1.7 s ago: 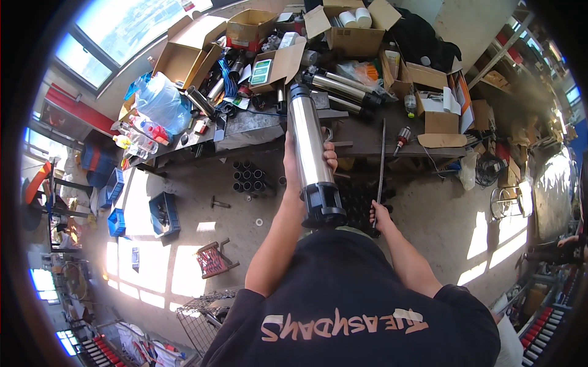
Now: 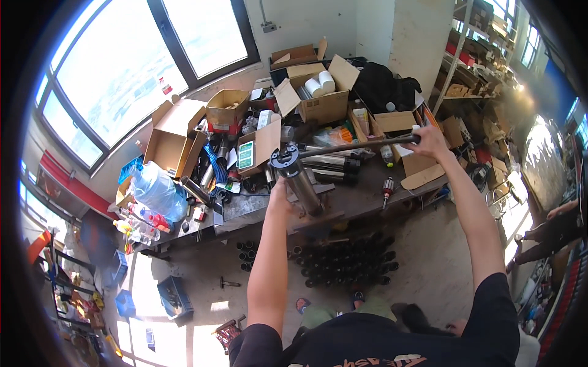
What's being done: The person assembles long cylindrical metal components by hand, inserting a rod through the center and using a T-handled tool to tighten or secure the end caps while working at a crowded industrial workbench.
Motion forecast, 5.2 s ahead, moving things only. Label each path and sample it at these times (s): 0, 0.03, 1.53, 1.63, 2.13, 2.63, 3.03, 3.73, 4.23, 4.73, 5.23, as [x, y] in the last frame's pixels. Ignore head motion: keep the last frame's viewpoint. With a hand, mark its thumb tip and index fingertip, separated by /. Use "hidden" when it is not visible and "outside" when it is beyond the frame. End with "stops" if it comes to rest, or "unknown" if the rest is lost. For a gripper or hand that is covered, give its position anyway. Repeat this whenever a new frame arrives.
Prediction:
steel cylinder with black end caps: [300, 182] [290, 184] [286, 182] [302, 184] [321, 215] [305, 240] [297, 244] [299, 239] [292, 243] stops
long metal rod: [347, 147] [333, 147] [330, 148] [358, 162] [384, 216] [373, 210] [368, 212] [372, 216] stops
left hand: [286, 170]/[294, 180] [273, 171]/[283, 178] [285, 169]/[298, 173] [293, 174]/[303, 175] [296, 222]/[326, 201] [281, 234]/[313, 224] [273, 231]/[305, 233] [273, 233]/[306, 225] [268, 238]/[298, 234] [270, 232]/[296, 232] [274, 253]/[312, 244]
right hand: [405, 147]/[415, 140] [397, 146]/[410, 139] [397, 147]/[404, 143] [421, 170]/[426, 170] [383, 252]/[385, 258] [373, 235]/[374, 243] [365, 239]/[364, 245] [372, 248]/[375, 254] [369, 250]/[371, 255] stops

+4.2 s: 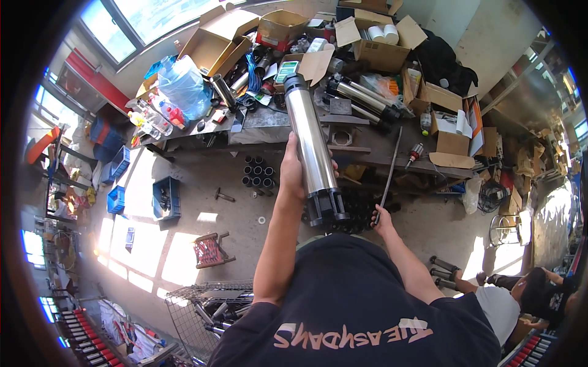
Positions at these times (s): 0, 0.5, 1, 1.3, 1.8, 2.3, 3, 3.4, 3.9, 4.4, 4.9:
steel cylinder with black end caps: [313, 149] [315, 146] [315, 140] [272, 188] [249, 322] hidden hidden hidden hidden hidden hidden
long metal rod: [390, 176] [389, 175] [389, 172] [394, 176] [396, 169] [391, 202] [396, 205] [395, 190] [395, 195] [400, 164] [345, 127]
steel cylinder with black end caps: hidden hidden hidden hidden hidden hidden [265, 204] [272, 131] [338, 98] [348, 107] [342, 104]
left hand: [291, 134]/[323, 141] [298, 125]/[322, 138] [294, 145]/[336, 153] [276, 200]/[284, 186] [243, 320]/[247, 320] [260, 202]/[254, 202] [257, 228]/[262, 230] [302, 137]/[285, 114] [347, 67]/[335, 69] [352, 114]/[362, 96] [359, 103]/[357, 81]
right hand: [376, 204]/[376, 209] [373, 203]/[374, 209] [373, 203]/[374, 209] [383, 200]/[381, 204] [382, 195]/[383, 198] [381, 217]/[382, 219] [382, 242]/[380, 248] [392, 233]/[392, 245] [388, 249]/[388, 261] [416, 231]/[419, 239] [320, 213]/[315, 201]

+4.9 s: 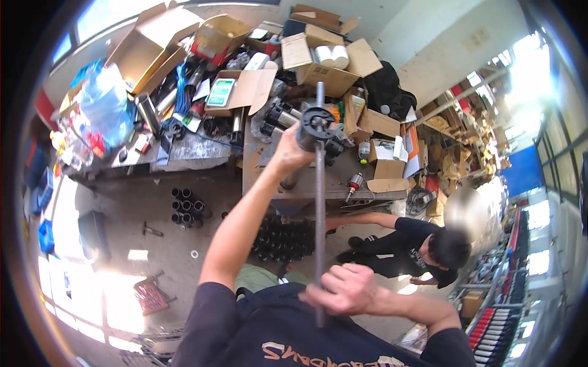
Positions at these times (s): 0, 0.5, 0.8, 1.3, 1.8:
long metal rod: [321, 202] [371, 128] [348, 145] [339, 154] [288, 181]
steel cylinder with black end caps: [300, 154] [314, 170] [313, 166] [297, 156] [303, 156]
left hand: [320, 155]/[317, 127] [343, 161]/[331, 142] [342, 169]/[331, 148] [321, 155]/[310, 132] [243, 191]/[239, 196]
right hand: [309, 299]/[304, 290] [310, 56]/[308, 53] [384, 124]/[384, 125] [381, 232]/[392, 242] [248, 226]/[246, 227]

